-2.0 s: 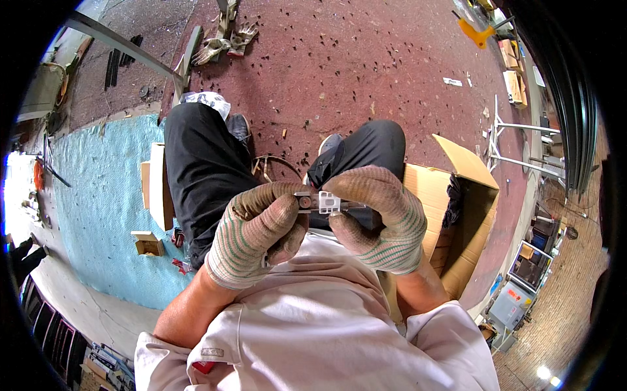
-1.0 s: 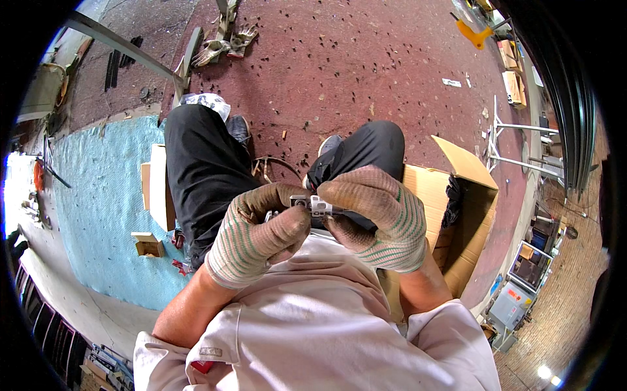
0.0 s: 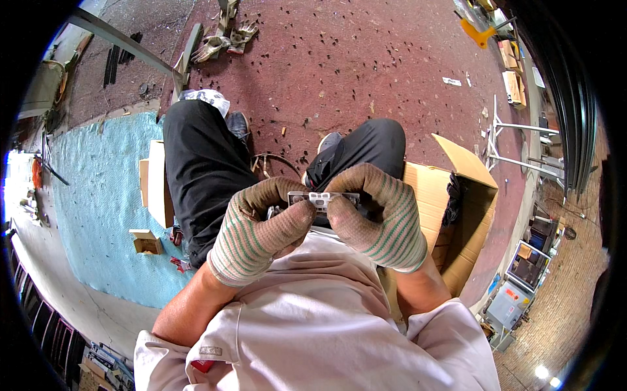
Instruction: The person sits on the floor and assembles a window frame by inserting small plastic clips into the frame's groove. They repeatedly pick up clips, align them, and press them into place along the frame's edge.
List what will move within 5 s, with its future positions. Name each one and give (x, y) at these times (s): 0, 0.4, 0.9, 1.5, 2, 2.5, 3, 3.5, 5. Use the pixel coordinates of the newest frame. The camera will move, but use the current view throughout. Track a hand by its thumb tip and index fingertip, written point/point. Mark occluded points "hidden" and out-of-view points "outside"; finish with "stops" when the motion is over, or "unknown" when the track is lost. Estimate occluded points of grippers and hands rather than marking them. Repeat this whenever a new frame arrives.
left hand: (307, 202)/(309, 204) (308, 211)/(310, 210) (304, 207)/(307, 206) (300, 199)/(301, 205) (303, 204)/(306, 203) (308, 204)/(304, 208) (303, 205)/(300, 210) (298, 203)/(304, 210) (295, 207)/(309, 214)
right hand: (329, 205)/(331, 198) (327, 211)/(331, 200) (334, 209)/(325, 186) (338, 204)/(322, 179) (333, 203)/(321, 178) (326, 203)/(321, 188) (325, 205)/(320, 192) (323, 202)/(312, 185) (321, 206)/(313, 192)

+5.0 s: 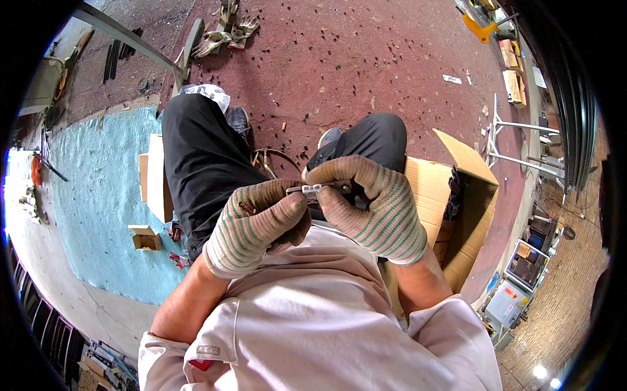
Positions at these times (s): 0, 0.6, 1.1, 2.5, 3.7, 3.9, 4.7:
grey metal slider bracket: (319, 190) (320, 188) (319, 188) (317, 184) (310, 192) (309, 195) (305, 192)
left hand: (298, 196)/(312, 205) (302, 195)/(311, 205) (305, 195)/(309, 203) (286, 184)/(309, 205) (295, 193)/(306, 217) (300, 192)/(314, 211) (295, 192)/(311, 206)
right hand: (325, 196)/(317, 182) (321, 193)/(319, 180) (319, 193)/(319, 181) (330, 183)/(316, 163) (319, 189)/(318, 174) (324, 188)/(327, 175) (317, 195)/(325, 182)

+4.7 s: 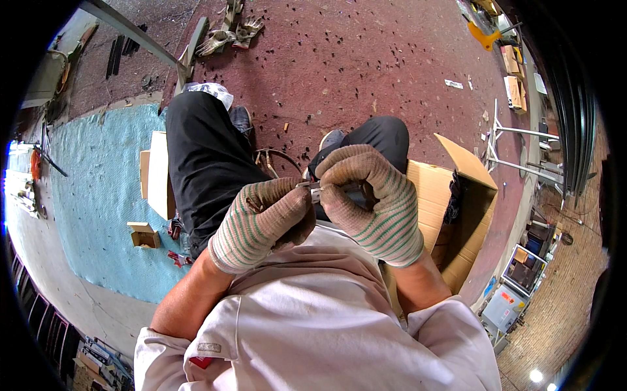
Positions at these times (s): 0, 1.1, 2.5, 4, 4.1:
grey metal slider bracket: (312, 192) (320, 188) (327, 184) (328, 190) (328, 190)
left hand: (303, 191)/(316, 205) (306, 186)/(320, 208) (313, 199)/(323, 202) stops

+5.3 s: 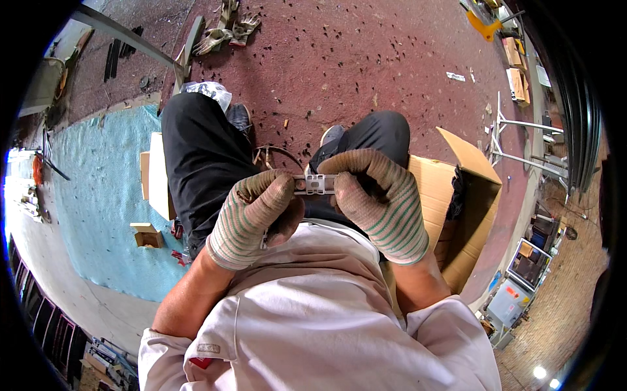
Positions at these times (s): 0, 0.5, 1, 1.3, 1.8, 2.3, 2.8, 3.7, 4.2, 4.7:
grey metal slider bracket: (318, 184) (336, 182) (385, 171) (443, 159) (540, 166) (571, 192) hidden hidden hidden (580, 245)
small white plastic clip: (315, 184) (327, 181) (383, 170) (445, 156) hidden hidden hidden hidden hidden hidden
black window frame with red film: (574, 96) (574, 96) (574, 96) (574, 96) (574, 96) (574, 96) hidden hidden hidden (445, 13)
left hand: (280, 179)/(302, 196) (295, 173)/(317, 199) (344, 150)/(352, 191) (366, 150)/(370, 186) (403, 138)/(397, 166) (501, 42)/(507, 70) (540, 46)/(519, 74) unknown
right hand: (336, 182)/(328, 170) (354, 188)/(346, 167) (398, 183)/(404, 161) (459, 171)/(456, 154) (548, 179)/(546, 169) (577, 209)/(571, 195) unknown

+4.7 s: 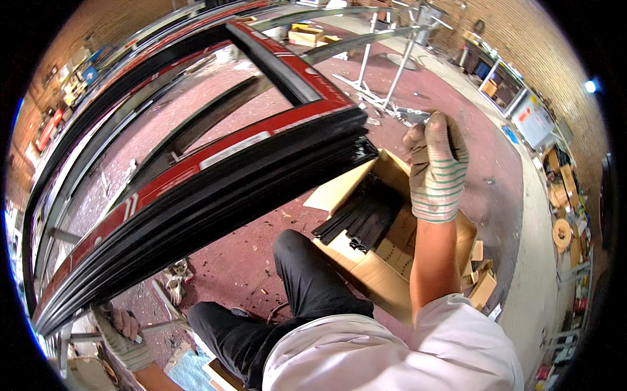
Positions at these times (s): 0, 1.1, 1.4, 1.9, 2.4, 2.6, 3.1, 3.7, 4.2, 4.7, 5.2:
grey metal slider bracket: (412, 116) (365, 142) (360, 146) (350, 150) stops
black window frame with red film: (191, 205) (216, 176) (222, 175) (236, 173) (246, 168) stops
long black strip: hidden hidden hidden hidden hidden hidden (343, 222) (410, 174) (448, 169) (440, 132) (427, 105)
left hand: (97, 316)/(104, 299) (117, 293)/(124, 277) (118, 295)/(122, 276) (117, 293)/(129, 281) (134, 302)/(159, 298) (188, 307)/(208, 308) (243, 304)/(259, 312) (256, 298)/(270, 307) (261, 298)/(273, 308) (273, 281)/(279, 296) (301, 247)/(308, 265)
right hand: (436, 118)/(424, 116) (379, 133)/(369, 136) (375, 136)/(364, 137) (366, 142)/(355, 140) (371, 184)/(369, 178) (346, 230)/(347, 221) (338, 240)/(338, 235) (414, 165)/(416, 165) (424, 167)/(425, 168) (480, 142)/(471, 133) (403, 109)/(390, 105)

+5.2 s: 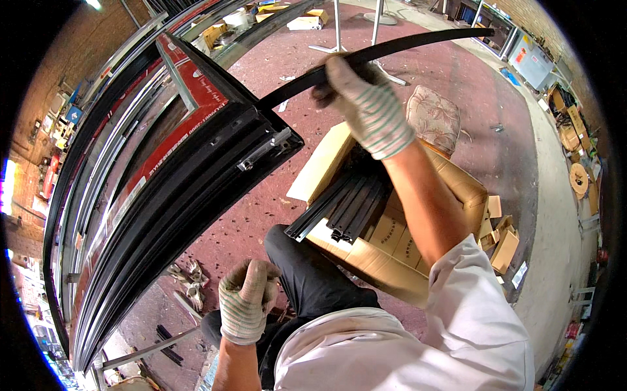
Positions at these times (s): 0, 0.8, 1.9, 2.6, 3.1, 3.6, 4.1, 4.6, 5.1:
grey metal slider bracket: (265, 150) (265, 150) (265, 150) (263, 151) (264, 153) (262, 153) (251, 160) (231, 185) (175, 239)
black window frame with red film: (152, 213) (158, 207) (167, 207) (168, 204) (170, 201) (170, 202) (169, 202) (170, 210) (160, 217)
long black strip: (372, 53) (369, 76) (354, 79) (352, 86) (340, 77) (342, 85) (352, 91) (343, 99) (327, 111)
left hand: (256, 261)/(273, 276) (242, 178)/(277, 203) (244, 172)/(271, 194) (244, 174)/(272, 194) (252, 172)/(271, 189) (252, 179)/(267, 180) (250, 179)/(268, 184) (263, 179)/(268, 186) (265, 176)/(275, 186)
right hand: (336, 69)/(325, 68) (335, 91)/(320, 94) (330, 98)/(313, 104) (329, 105)/(309, 113) (321, 98)/(304, 105) (322, 109)/(313, 104) (309, 107)/(298, 115) (351, 85)/(354, 103) (360, 70)/(355, 86)

